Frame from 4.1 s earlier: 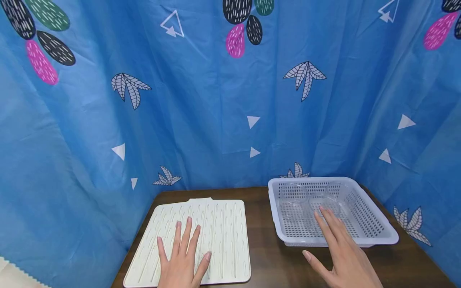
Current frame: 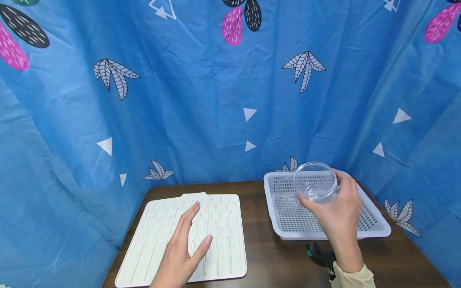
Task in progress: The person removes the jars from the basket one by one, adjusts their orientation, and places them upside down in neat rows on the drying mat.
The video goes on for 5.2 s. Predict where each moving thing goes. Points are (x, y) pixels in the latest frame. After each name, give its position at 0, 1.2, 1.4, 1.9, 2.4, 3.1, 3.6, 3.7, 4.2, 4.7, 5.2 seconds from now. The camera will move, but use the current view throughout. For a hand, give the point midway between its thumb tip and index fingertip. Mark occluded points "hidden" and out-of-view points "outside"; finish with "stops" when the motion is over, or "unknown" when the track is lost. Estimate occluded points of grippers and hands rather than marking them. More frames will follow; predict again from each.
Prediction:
clear plastic jar: (316, 182) (251, 206) (250, 207) (248, 209) (242, 209) (244, 219) (242, 219) (242, 219) (239, 217) (235, 212) (226, 206)
left hand: (205, 220) (230, 210) (233, 211) (232, 214) (223, 214) (223, 221) (222, 221) (221, 221) (217, 218) (213, 224) (200, 239)
right hand: (318, 184) (242, 208) (236, 211) (232, 212) (240, 223) (266, 210) (261, 216) (260, 216) (257, 214) (251, 208) (239, 204)

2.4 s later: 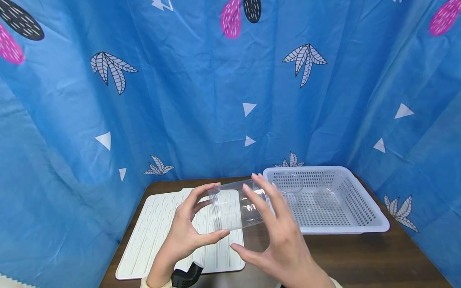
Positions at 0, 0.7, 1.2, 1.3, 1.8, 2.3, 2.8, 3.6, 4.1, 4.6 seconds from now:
clear plastic jar: (239, 205) (241, 215) (239, 215) (239, 215) (236, 213) (232, 208) (224, 202) (198, 194) (181, 193) (166, 196)
left hand: (221, 210) (221, 217) (219, 217) (219, 217) (215, 214) (211, 219) (198, 234) (163, 260) (156, 268) (155, 270)
right hand: (237, 219) (263, 206) (259, 213) (258, 212) (255, 210) (250, 204) (237, 199) (200, 192) (180, 190) (164, 191)

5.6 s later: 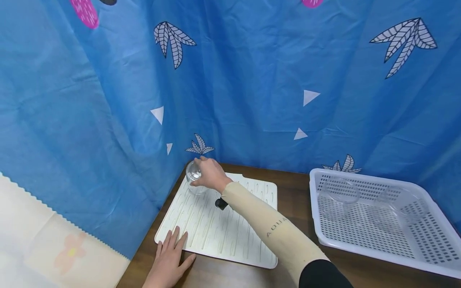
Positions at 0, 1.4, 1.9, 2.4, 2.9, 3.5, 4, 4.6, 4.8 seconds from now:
right hand: (191, 172) (189, 168) (197, 164) (218, 153) (253, 149) (309, 142) (350, 157) (358, 179) (354, 184)

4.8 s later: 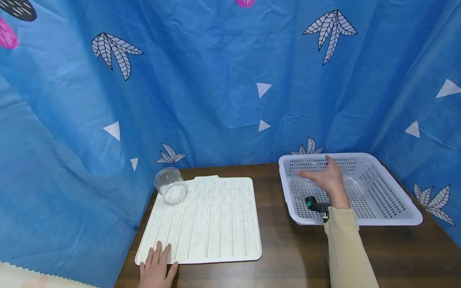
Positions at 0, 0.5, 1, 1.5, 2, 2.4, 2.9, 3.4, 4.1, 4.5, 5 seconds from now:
clear plastic jar: (305, 178) (305, 178) (305, 178) (304, 177) (304, 176) (304, 172) (308, 163) (307, 156) (274, 164) (258, 171) (250, 175)
left hand: (171, 258) (171, 258) (170, 258) (170, 258) (170, 258) (173, 256) (176, 229) (186, 204) (213, 179) (226, 175) (235, 174)
right hand: (317, 165) (313, 174) (312, 178) (312, 178) (311, 176) (310, 171) (312, 162) (307, 155) (271, 165) (251, 173) (233, 178)

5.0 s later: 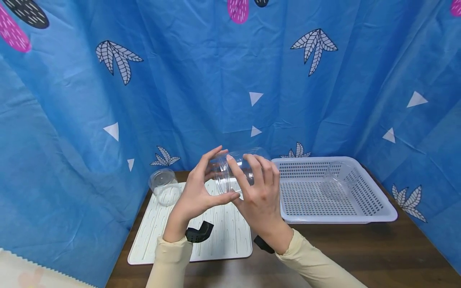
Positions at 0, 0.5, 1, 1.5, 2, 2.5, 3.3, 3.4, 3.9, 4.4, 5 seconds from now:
clear plastic jar: (242, 171) (242, 172) (240, 174) (236, 183) (235, 191) (236, 193) (230, 191) (228, 190) (225, 186) (221, 181) (218, 177)
left hand: (229, 171) (227, 175) (225, 177) (220, 183) (221, 188) (222, 190) (215, 186) (213, 186) (205, 185) (196, 195) (179, 216)
right hand: (227, 175) (223, 179) (227, 184) (252, 185) (255, 189) (256, 193) (249, 190) (248, 189) (239, 186) (228, 180) (219, 175)

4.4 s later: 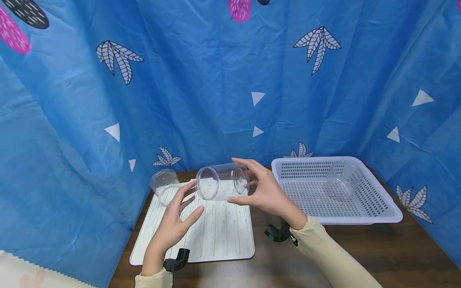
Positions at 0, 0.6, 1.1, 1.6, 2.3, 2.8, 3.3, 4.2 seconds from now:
clear plastic jar: (223, 182) (219, 178) (210, 178) (203, 180) (197, 184) stops
left hand: (198, 196) (181, 217) (170, 231) (159, 244) (155, 251) stops
right hand: (230, 181) (221, 176) (210, 176) (202, 177) (193, 182) (191, 181) stops

